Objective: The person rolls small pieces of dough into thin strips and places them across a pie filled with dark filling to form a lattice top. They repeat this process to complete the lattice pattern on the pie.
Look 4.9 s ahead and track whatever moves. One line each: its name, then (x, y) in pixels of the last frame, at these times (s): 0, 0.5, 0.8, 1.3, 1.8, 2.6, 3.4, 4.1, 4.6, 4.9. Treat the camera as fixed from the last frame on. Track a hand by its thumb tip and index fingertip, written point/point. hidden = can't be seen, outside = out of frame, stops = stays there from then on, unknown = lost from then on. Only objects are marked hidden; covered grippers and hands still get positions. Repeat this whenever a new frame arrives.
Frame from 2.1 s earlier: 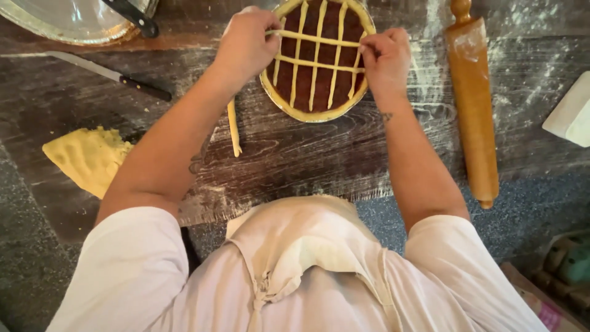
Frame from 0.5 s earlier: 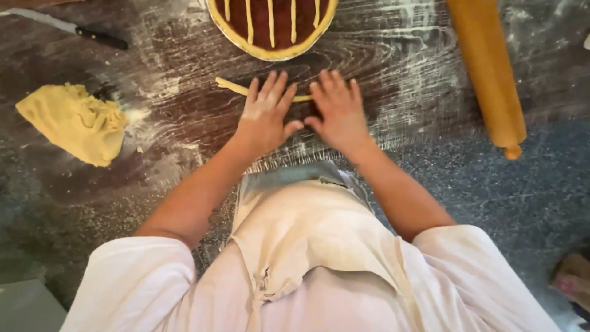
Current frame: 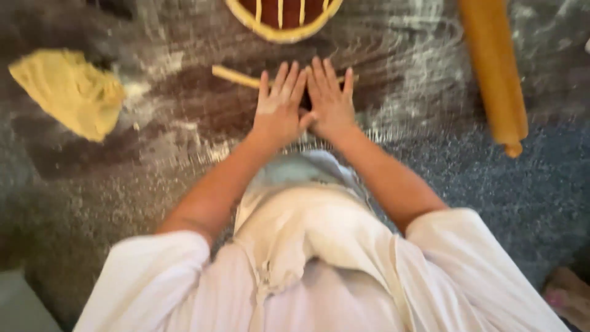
thin dough strip: (281, 86) (285, 104) (281, 90) outside outside (230, 79) (292, 101) (282, 112) (286, 106) (286, 93)
left hand: (319, 120)/(305, 77) (301, 127)/(287, 94) (284, 93)/(281, 87) outside outside (182, 16)/(190, 10) (298, 121)/(282, 86) (312, 153)/(298, 111) (309, 131)/(295, 92) (300, 125)/(283, 85)
right hand: (294, 115)/(308, 73) (316, 128)/(320, 92) (342, 88)/(345, 84) outside outside (271, 94)/(259, 83) (300, 125)/(309, 84) (310, 138)/(304, 105) (309, 126)/(327, 89) (315, 108)/(324, 66)

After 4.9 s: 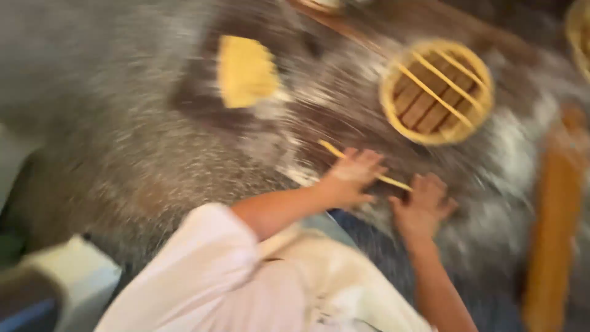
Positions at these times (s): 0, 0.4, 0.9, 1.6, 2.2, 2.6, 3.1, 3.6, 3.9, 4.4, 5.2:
thin dough strip: (380, 176) (374, 185) (384, 179) (370, 198) (404, 133) (401, 85) (392, 86) (388, 81) (383, 67) (356, 132) (346, 162)
left hand: (377, 204)/(385, 170) (389, 213)/(393, 176) (392, 200)/(392, 164) (379, 232)/(391, 202) (385, 140)/(388, 138) (395, 80)/(394, 85) (393, 77)/(394, 83) (389, 79)/(391, 83) (389, 71)/(391, 74) (347, 102)/(353, 104) (334, 200)/(343, 168)
right hand: (392, 201)/(420, 178) (367, 199)/(397, 176) (381, 197)/(405, 173) (398, 230)/(417, 213) (473, 159)/(473, 153) (460, 133)/(455, 132) (452, 136)/(454, 135) (404, 95)/(406, 100) (394, 81)/(391, 84) (376, 159)/(374, 152) (347, 202)/(369, 177)

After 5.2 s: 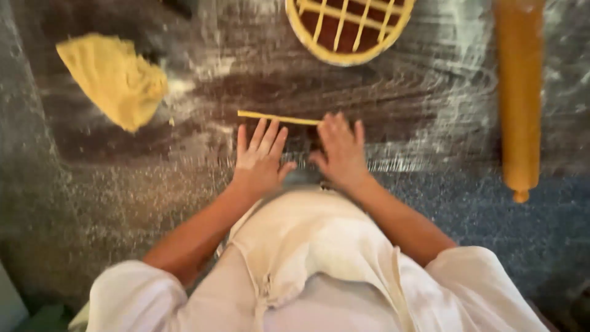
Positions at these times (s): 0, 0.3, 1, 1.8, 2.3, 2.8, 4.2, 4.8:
thin dough strip: (288, 119) (294, 120) (307, 112) (308, 117) (321, 79) (302, 33) (228, 38) (228, 38)
left hand: (295, 165)/(287, 129) (311, 140)/(320, 112) (305, 131)/(302, 100) (315, 147)/(316, 108) (313, 87)/(320, 77) (297, 22)/(301, 30) (321, 56)/(318, 10) (334, 34)/outside
right hand: (309, 157)/(319, 123) (326, 124)/(329, 120) (333, 138)/(345, 110) (344, 122)/(350, 107) (376, 80)/(374, 75) (361, 42)/(359, 44) (313, 56)/(336, 20) (324, 34)/outside

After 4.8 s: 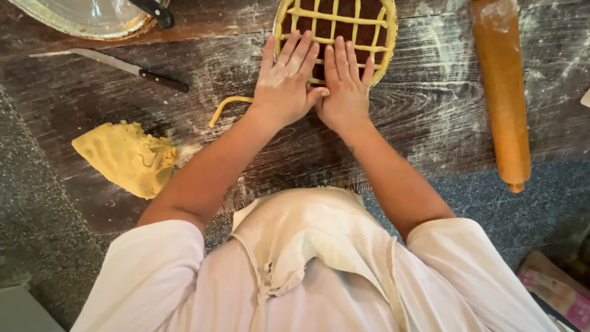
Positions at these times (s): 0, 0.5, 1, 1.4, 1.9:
left hand: (329, 90)/(317, 45) (322, 85)/(302, 37) (323, 86)/(305, 36) (330, 75)/(318, 22) (323, 60)/(309, 3)
right hand: (319, 86)/(329, 48) (339, 77)/(374, 41) (335, 81)/(372, 42) (317, 62)/(349, 14) (316, 50)/(327, 0)

